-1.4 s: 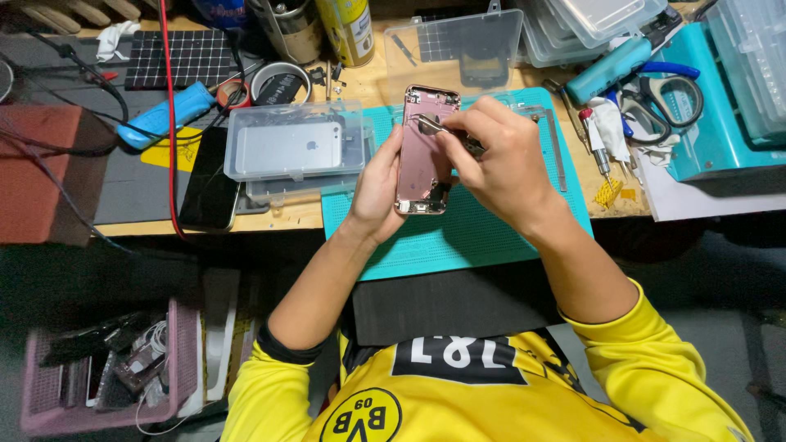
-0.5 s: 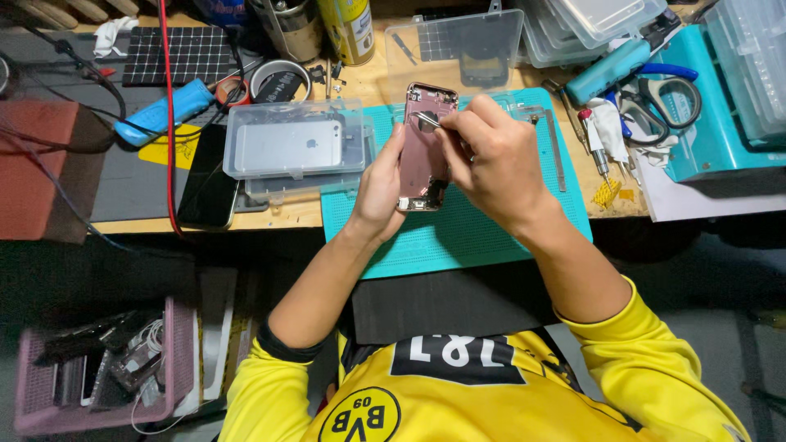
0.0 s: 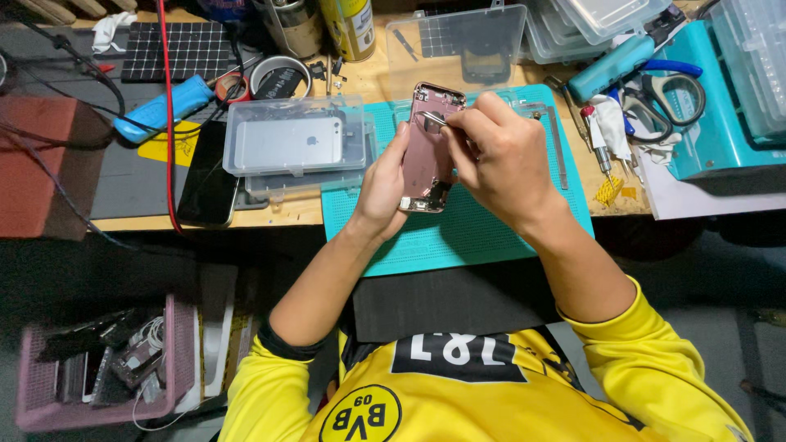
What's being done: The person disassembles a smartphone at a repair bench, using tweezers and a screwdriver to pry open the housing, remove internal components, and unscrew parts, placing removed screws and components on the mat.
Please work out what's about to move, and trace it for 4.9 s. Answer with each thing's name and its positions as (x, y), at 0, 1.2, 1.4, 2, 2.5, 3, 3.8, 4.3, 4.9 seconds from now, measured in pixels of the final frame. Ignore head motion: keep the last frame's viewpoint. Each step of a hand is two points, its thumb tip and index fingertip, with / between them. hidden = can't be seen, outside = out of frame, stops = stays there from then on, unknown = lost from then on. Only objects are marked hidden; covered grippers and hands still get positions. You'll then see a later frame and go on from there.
pink phone back housing: (429, 149) (429, 150) (431, 151) (434, 155) (410, 134) (388, 126) (365, 126) (335, 118) (347, 119)
curved metal tweezers: (450, 125) (446, 129) (449, 130) (453, 132) (463, 120) (448, 161) (429, 160) (480, 124) (469, 135)
left hand: (402, 125)/(442, 127) (399, 126)/(439, 128) (403, 127)/(442, 132) (405, 127)/(447, 131) (375, 105)/(432, 100) (348, 109)/(398, 88) (326, 124)/(361, 85) (298, 118)/(328, 76) (309, 119)/(342, 77)
right hand: (448, 132)/(451, 123) (445, 138)/(449, 132) (447, 138)/(452, 132) (455, 141)/(457, 134) (465, 126)/(467, 122) (446, 168)/(452, 157) (424, 163)/(433, 155) (474, 126)/(481, 121) (464, 139)/(474, 131)

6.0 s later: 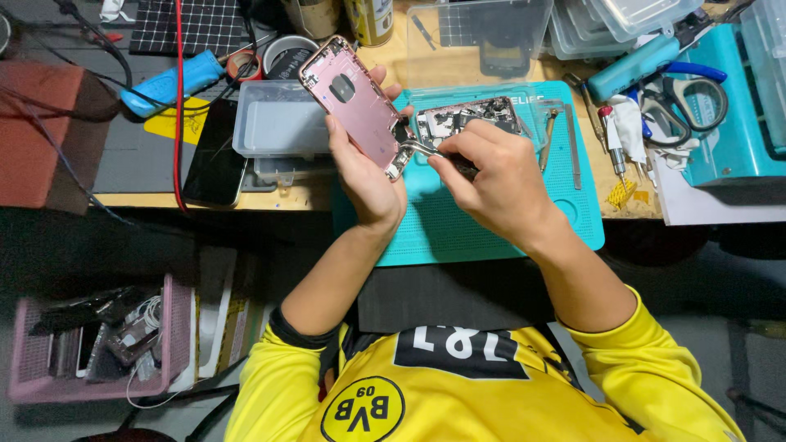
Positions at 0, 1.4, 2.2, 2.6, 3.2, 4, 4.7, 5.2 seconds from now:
pink phone back housing: (357, 108) (374, 106) (426, 132) (418, 131) (414, 131) (412, 131) (413, 132) (416, 138)
curved metal tweezers: (438, 153) (488, 131) (482, 105) stops
left hand: (324, 117)/(358, 67) (353, 108)/(359, 69) (393, 115)/(447, 96) (376, 111)/(441, 88) (370, 109)/(437, 91) (367, 109)/(436, 90) (370, 109)/(441, 86) (372, 117)/(442, 96)
right hand: (433, 161)/(444, 152) (482, 137)/(493, 133) (486, 106)/(488, 111) (483, 111)/(485, 115) (481, 112)/(484, 119) stops

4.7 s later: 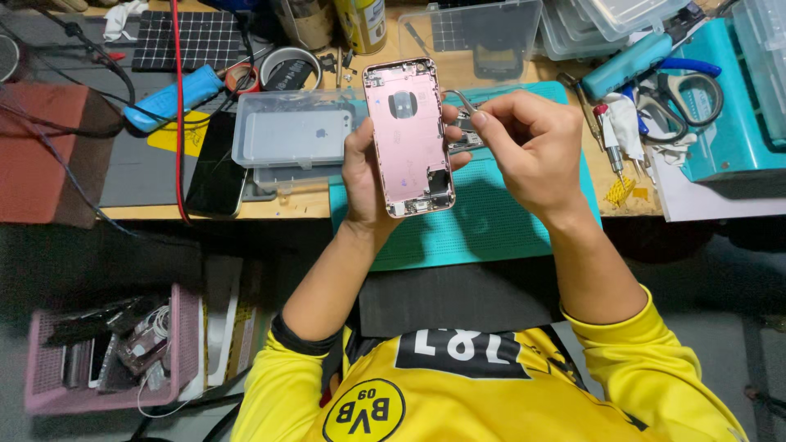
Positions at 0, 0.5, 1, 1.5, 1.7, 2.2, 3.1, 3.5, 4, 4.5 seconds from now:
pink phone back housing: (409, 138) (412, 143) (408, 142) (407, 141) (408, 142) (407, 142) (418, 139) (438, 145) (442, 145) (444, 144)
left hand: (365, 116)/(435, 91) (367, 124)/(436, 100) (365, 121)/(435, 99) (363, 120)/(434, 98) (363, 120)/(434, 97) (361, 121)/(434, 97) (383, 134)/(434, 90) (420, 157)/(442, 101) (434, 158)/(445, 98) (440, 160)/(445, 98)

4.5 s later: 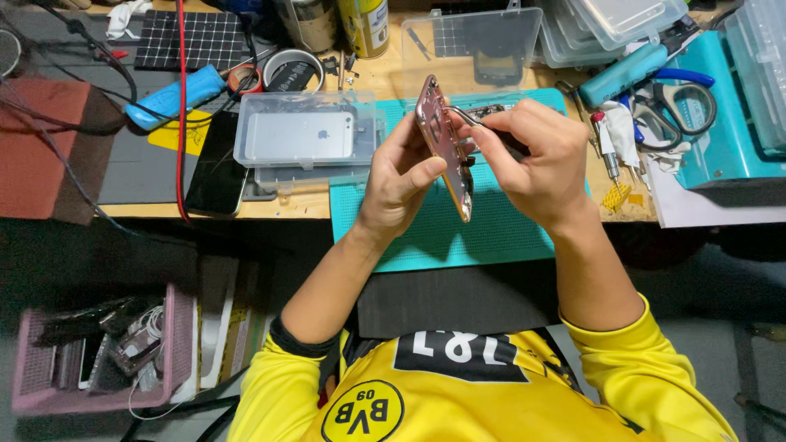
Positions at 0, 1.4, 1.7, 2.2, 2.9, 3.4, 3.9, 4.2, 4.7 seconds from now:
pink phone back housing: (445, 147) (445, 147) (443, 148) (437, 152) (440, 152) (434, 152) (423, 148) (423, 145) (365, 115)
left hand: (440, 163)/(445, 102) (442, 161)/(450, 108) (440, 156)/(451, 109) (430, 145)/(444, 110) (435, 149)/(442, 108) (423, 145)/(442, 112) (388, 125)/(441, 115) (389, 123)/(442, 112) (324, 96)/(373, 77)
right hand: (477, 129)/(485, 125) (478, 124)/(474, 130) (478, 125)/(482, 125) (475, 131)/(478, 115) (473, 132)/(477, 116) (471, 129)/(474, 112) (472, 130)/(475, 117) (474, 128)/(476, 116) (478, 135)/(481, 130)

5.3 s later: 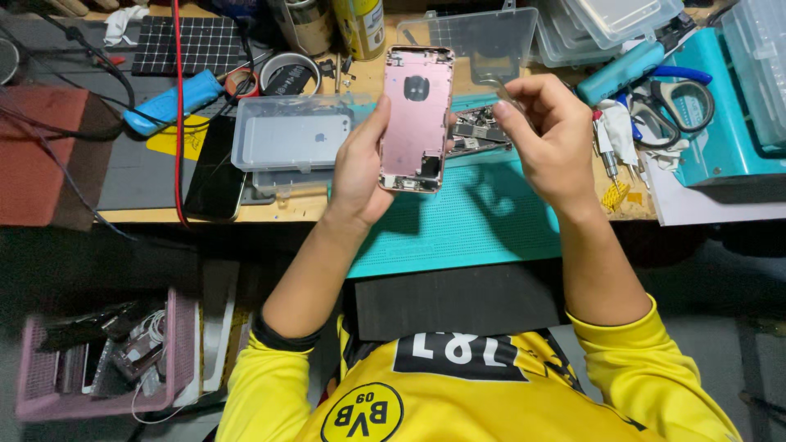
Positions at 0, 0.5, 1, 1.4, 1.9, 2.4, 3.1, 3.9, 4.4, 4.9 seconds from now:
pink phone back housing: (415, 119) (447, 126) (461, 129) (454, 141) (419, 90) (418, 131) (434, 161) (421, 141) (404, 129) (403, 129)
curved metal tweezers: (508, 101) (512, 117) (535, 125) (520, 146) (510, 131) (511, 128) (511, 127) (523, 124) (479, 137) (485, 141)
left hand: (383, 97)/(430, 91) (421, 115)/(452, 108) (430, 128)/(431, 109) (431, 134)/(439, 122) (393, 112)/(397, 100) (441, 195)/(441, 97) (467, 216)/(461, 128) (460, 188)/(431, 109) (441, 180)/(417, 96) (438, 181)/(419, 91)
right hand: (498, 105)/(503, 94) (480, 127)/(475, 122) (492, 134)/(491, 130) (472, 155)/(479, 151) (483, 141)/(474, 140) (488, 143)/(478, 148) (479, 151)/(470, 141) (502, 131)/(507, 97) (479, 148)/(476, 123) (489, 143)/(489, 131)

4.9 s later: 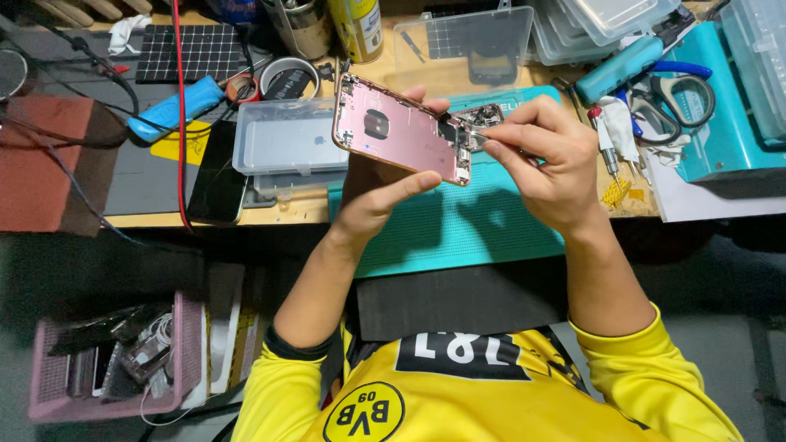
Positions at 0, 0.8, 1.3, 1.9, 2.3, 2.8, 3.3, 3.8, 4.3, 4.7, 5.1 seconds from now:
pink phone back housing: (402, 130) (418, 137) (431, 143) (429, 129) (442, 131) (453, 136) (418, 101) (416, 116) (424, 180) (437, 181) (430, 164)
curved metal tweezers: (484, 140) (497, 127) (468, 132) (505, 109) (507, 118) (518, 114) (532, 118) (526, 113) (525, 111) (536, 117) (505, 121)
left hand: (438, 182)/(417, 92) (449, 195)/(435, 95) (463, 199)/(441, 111) (402, 142)/(460, 134) (402, 140)/(461, 135) (418, 137)/(461, 136) (391, 127)/(425, 111) (431, 169)/(442, 148) (386, 118)/(477, 140) (418, 141)/(487, 150) (396, 129)/(466, 130)
right hand: (488, 142)/(487, 131) (498, 136)/(496, 111) (469, 135)/(470, 125) (487, 118)/(481, 109) (478, 127)/(478, 129) (495, 119)/(489, 133) (512, 124)/(503, 106) (487, 119)/(486, 123) (487, 124)/(481, 127) (548, 88)/(504, 84) (507, 129)/(499, 103)

